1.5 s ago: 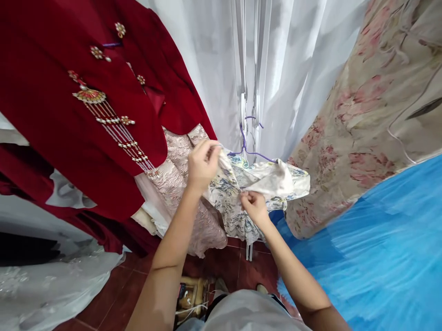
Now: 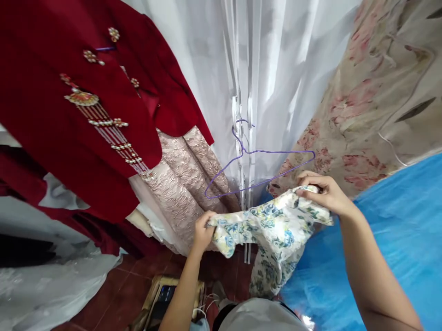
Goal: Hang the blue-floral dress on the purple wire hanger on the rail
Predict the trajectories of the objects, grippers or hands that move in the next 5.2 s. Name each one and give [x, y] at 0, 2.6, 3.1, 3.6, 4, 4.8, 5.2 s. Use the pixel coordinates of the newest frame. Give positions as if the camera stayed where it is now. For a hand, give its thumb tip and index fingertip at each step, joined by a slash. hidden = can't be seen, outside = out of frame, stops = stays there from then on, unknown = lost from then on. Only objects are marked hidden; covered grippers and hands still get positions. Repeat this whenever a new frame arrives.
white dress with blue floral print: [276, 230] [238, 223] [226, 207] [231, 202] [236, 210] [249, 205] [245, 201]
purple wire hanger: [252, 165] hidden hidden [247, 152] stops
right hand: [296, 190]/[302, 196] [253, 244]/[248, 231] [238, 221]/[241, 220] [229, 218]/[234, 229] [237, 226]/[240, 237] [240, 174]/[240, 182] [238, 163]/[239, 171]

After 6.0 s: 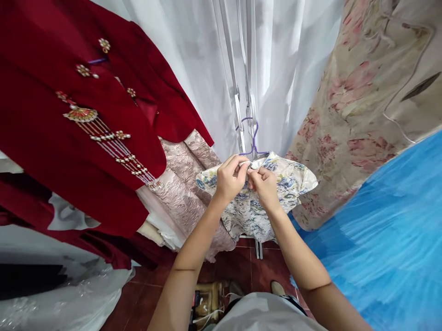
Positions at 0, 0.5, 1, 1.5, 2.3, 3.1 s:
white dress with blue floral print: [252, 204] [260, 201] [258, 204] [244, 200] [278, 229] [291, 240]
left hand: [247, 164]/[249, 166] [250, 165]/[251, 166] [252, 164]/[254, 167] [195, 167]/[195, 168] [264, 227]/[265, 230] [265, 247]/[262, 252]
right hand: [248, 172]/[251, 182] [250, 176]/[255, 185] [253, 173]/[257, 181] [245, 210]/[253, 218] [267, 246]/[263, 236] [303, 180]/[297, 183]

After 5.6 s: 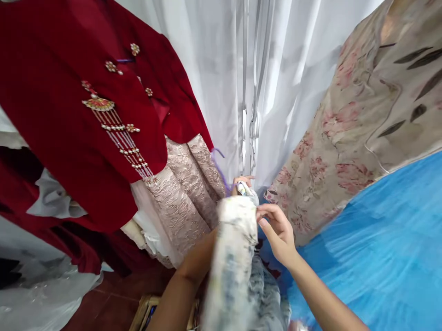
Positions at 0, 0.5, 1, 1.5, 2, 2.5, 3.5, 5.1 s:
white dress with blue floral print: [236, 257] [235, 229] [238, 205] [241, 205] [246, 205] [241, 207] [256, 214] [275, 271]
right hand: [263, 220]/[257, 214] [255, 236]/[252, 235] [243, 219]/[246, 221] [244, 225]/[247, 233] [252, 206]/[252, 213] [247, 173]/[246, 174] [246, 182]/[249, 188] [275, 244]/[282, 249]

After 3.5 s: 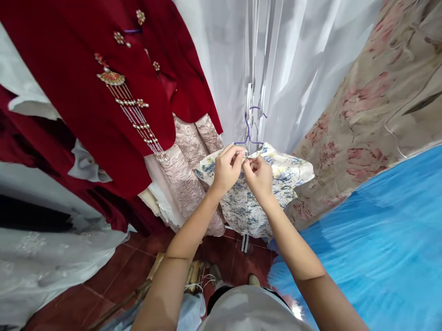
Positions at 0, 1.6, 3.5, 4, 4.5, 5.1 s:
white dress with blue floral print: [252, 193] [265, 244] [212, 210] [228, 200] [236, 195] [237, 192]
purple wire hanger: [249, 140] [249, 140] hidden hidden [251, 151] [251, 151]
right hand: [246, 162]/[248, 168] [269, 221]/[275, 227] [227, 223]/[208, 201] [243, 262]/[238, 216] [246, 208]/[245, 210] [236, 202]/[237, 213]

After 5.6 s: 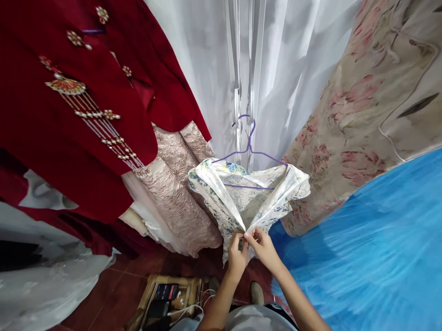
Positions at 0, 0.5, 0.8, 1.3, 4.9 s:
white dress with blue floral print: [245, 202] [251, 206] [244, 212] [243, 238] [219, 202]
left hand: [245, 239]/[248, 239] [246, 259]/[249, 258] [245, 272]/[247, 275] [247, 286]/[251, 280] unknown
right hand: [245, 232]/[249, 240] [249, 254]/[249, 262] [244, 244]/[243, 250] [250, 175]/[246, 182] [251, 200]/[253, 204]

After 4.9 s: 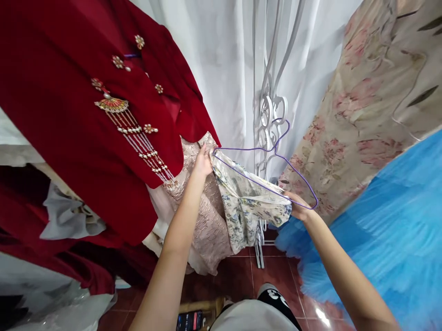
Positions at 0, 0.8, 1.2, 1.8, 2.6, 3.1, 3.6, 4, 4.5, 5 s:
white dress with blue floral print: [247, 204] [263, 213] [268, 227] [271, 211] [287, 204] [298, 212] [283, 209] [269, 203] [276, 199] [288, 199]
purple wire hanger: [269, 165] [269, 165] [269, 165] [299, 161] [310, 162] [314, 165] [297, 166] [285, 166] stops
right hand: [280, 197]/[282, 201] [304, 196]/[304, 199] [294, 191]/[292, 192] [313, 178]/[324, 156] [327, 187]/[335, 167] [329, 191]/[339, 173] [320, 195]/[330, 178] [319, 199]/[325, 190] [334, 183]/[336, 181] [310, 197]/[313, 196]

